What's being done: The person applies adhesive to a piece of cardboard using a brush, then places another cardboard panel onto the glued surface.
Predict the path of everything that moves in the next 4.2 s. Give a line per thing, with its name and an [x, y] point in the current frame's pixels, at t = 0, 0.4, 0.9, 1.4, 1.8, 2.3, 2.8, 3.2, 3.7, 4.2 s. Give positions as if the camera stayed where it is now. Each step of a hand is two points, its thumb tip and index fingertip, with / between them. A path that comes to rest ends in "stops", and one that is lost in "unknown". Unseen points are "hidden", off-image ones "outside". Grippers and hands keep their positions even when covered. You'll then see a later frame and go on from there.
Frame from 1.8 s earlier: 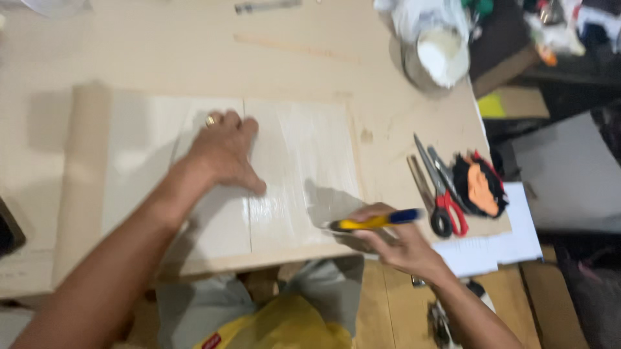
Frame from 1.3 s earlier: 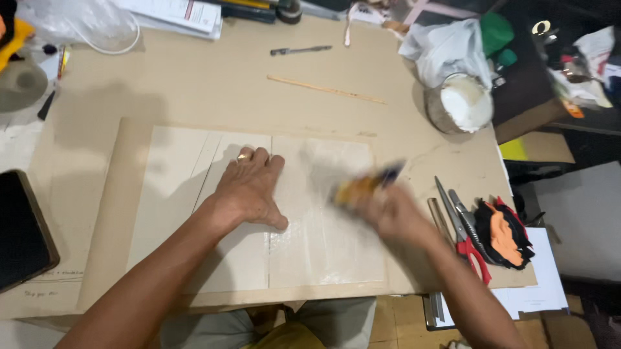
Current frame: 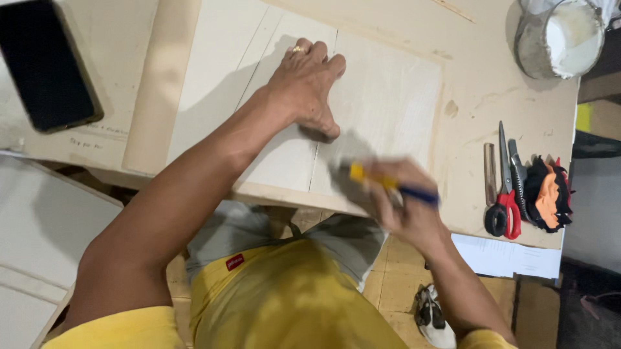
yellow and blue glue brush: [383, 180] [480, 125] [492, 216] [467, 58] [543, 49] [620, 36] outside outside [346, 91] outside
narrow cardboard strip: [238, 87] [238, 87] [238, 87] [238, 87] [236, 88] [233, 89] [238, 82] [222, 118] [240, 117] [242, 114]
left hand: [326, 139]/[333, 84] [331, 138]/[338, 74] [340, 138]/[337, 74] [337, 137]/[337, 79] [332, 131]/[340, 76] [224, 151]/[203, 115] [224, 149]/[201, 127] [207, 176]/[200, 159] [222, 190]/[218, 169] [220, 193]/[220, 173]
right hand: [364, 194]/[354, 193] [456, 140]/[455, 123] [454, 219]/[459, 208] [442, 69]/[447, 62] [501, 54]/[516, 42] [597, 35]/[606, 32] [612, 27]/outside [604, 42]/[616, 50] [317, 113]/[321, 91] outside

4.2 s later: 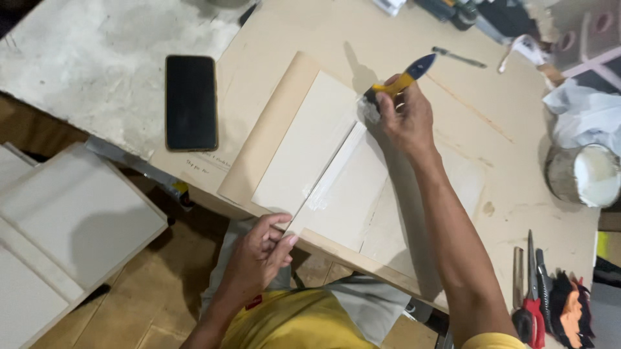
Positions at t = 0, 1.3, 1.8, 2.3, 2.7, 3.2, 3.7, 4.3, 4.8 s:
yellow and blue glue brush: [396, 87] [448, 194] [415, 115] [424, 122] [434, 119] outside outside outside [434, 174]
narrow cardboard strip: [321, 174] [340, 178] [337, 176] [341, 172] [346, 173] [356, 180] [405, 105] [392, 81] [392, 81]
left hand: [293, 239]/[292, 220] [325, 232]/[314, 223] [325, 235]/[313, 224] [330, 227]/[315, 222] [325, 221]/[316, 220] [332, 215]/[330, 191] [376, 103]/[370, 105] [378, 116]/[397, 105] [310, 253]/[319, 226]
right hand: [383, 97]/[388, 90] [415, 201]/[431, 189] [394, 128]/[404, 116] [402, 134]/[409, 121] [410, 131]/[419, 118] outside [617, 181]/outside outside [403, 184]/[414, 170]

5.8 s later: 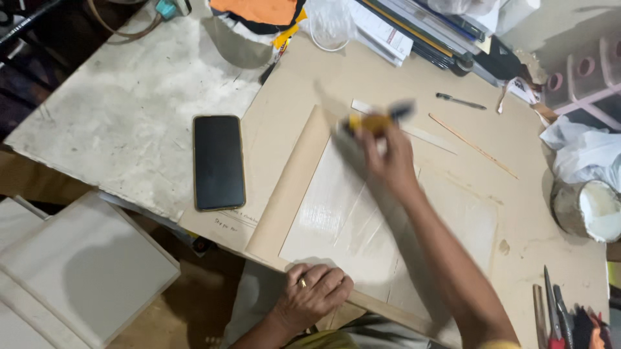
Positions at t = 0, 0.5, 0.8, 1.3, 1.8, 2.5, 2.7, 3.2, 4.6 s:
yellow and blue glue brush: [374, 121] [393, 151] [396, 126] [401, 159] [471, 175] outside outside outside [433, 244]
left hand: [337, 276]/[346, 278] [337, 275]/[348, 276] [335, 273]/[346, 279] [338, 269]/[348, 276] [330, 274]/[344, 278] [317, 294]/[318, 274] [323, 294]/[320, 275] [330, 284]/[346, 269] [331, 275]/[353, 279]
right hand: [370, 132]/[361, 131] [383, 167]/[373, 156] [387, 142]/[386, 133] [399, 166]/[402, 165] [457, 180]/[461, 171] [620, 212]/outside [604, 212]/[611, 211] outside [445, 231]/[420, 220]

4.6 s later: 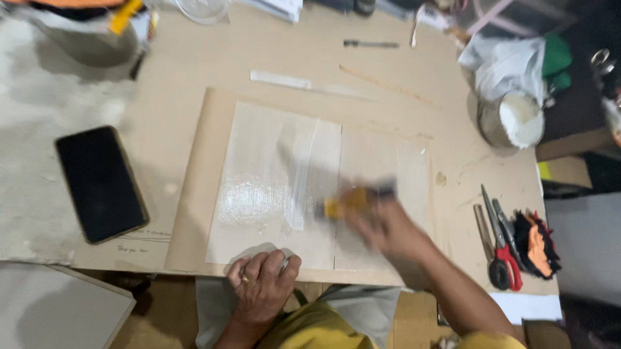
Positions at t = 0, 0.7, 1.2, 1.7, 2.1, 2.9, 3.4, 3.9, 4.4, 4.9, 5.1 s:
yellow and blue glue brush: [353, 201] [374, 171] [438, 191] [344, 217] [309, 204] [253, 114] [263, 221] [259, 190] [244, 178] [267, 233] [312, 245]
left hand: [270, 260]/[292, 257] [330, 276]/[337, 262] [328, 281]/[332, 264] [330, 285]/[335, 262] [326, 283]/[334, 263] [313, 288]/[327, 269] [214, 240]/[224, 239] [227, 152]/[249, 158] [226, 151]/[243, 163] [225, 156]/[240, 164] [220, 158]/[244, 165]
right hand: [356, 186]/[340, 179] [373, 176]/[369, 170] [431, 196]/[419, 196] [351, 217]/[341, 216] [332, 193]/[330, 212] [247, 129]/[253, 130] [245, 232]/[244, 218] [247, 213]/[243, 202] [236, 202]/[234, 195] [252, 242]/[254, 230] [292, 257]/[287, 249]

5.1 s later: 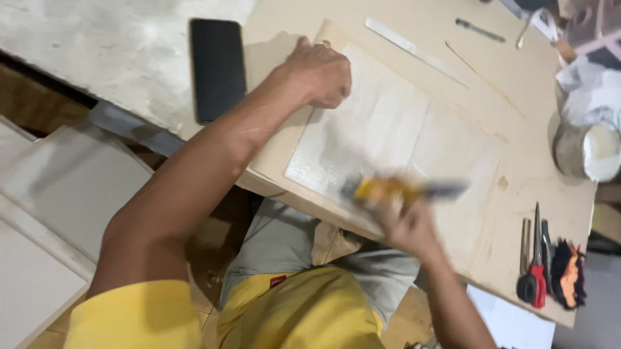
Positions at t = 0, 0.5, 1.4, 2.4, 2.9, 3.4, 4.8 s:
yellow and blue glue brush: [400, 190] [440, 189] [396, 152] [425, 238] [464, 63] [414, 67] [410, 237]
left hand: [325, 91]/[340, 106] [343, 134]/[342, 100] [338, 137]/[339, 104] [344, 140]/[339, 97] [354, 135]/[344, 98] [346, 130]/[344, 96] [346, 144]/[337, 105]
right hand: [378, 194]/[371, 188] [412, 193]/[409, 181] [388, 163]/[384, 161] [413, 237]/[406, 225] [441, 81]/[448, 69] [395, 77]/[400, 64] [409, 231]/[399, 228]

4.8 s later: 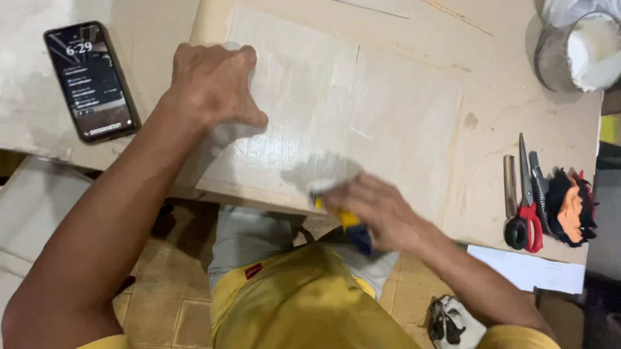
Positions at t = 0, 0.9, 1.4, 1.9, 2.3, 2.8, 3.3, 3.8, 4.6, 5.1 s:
yellow and blue glue brush: [342, 215] [475, 245] [562, 116] [590, 128] stops
rectangular cardboard panel: [400, 136] [400, 136] [400, 136] [400, 136] [400, 136] [400, 136] [407, 139] [500, 163] [406, 143] [408, 139]
left hand: [258, 126]/[241, 84] [368, 175]/[363, 138] [351, 168]/[358, 126] [328, 169]/[329, 130] [324, 182]/[316, 131] [329, 181]/[335, 130] [326, 178]/[339, 132] [316, 180]/[335, 133] [320, 176]/[351, 122] [318, 179]/[344, 126]
right hand: [346, 207]/[329, 208] [465, 243]/[465, 228] [588, 96]/[582, 94] [539, 175]/[535, 161] [496, 194]/[486, 187] [479, 151]/[473, 142] [471, 137]/[466, 132] [582, 193]/[588, 184] [464, 164]/[469, 149] [453, 163]/[468, 148]

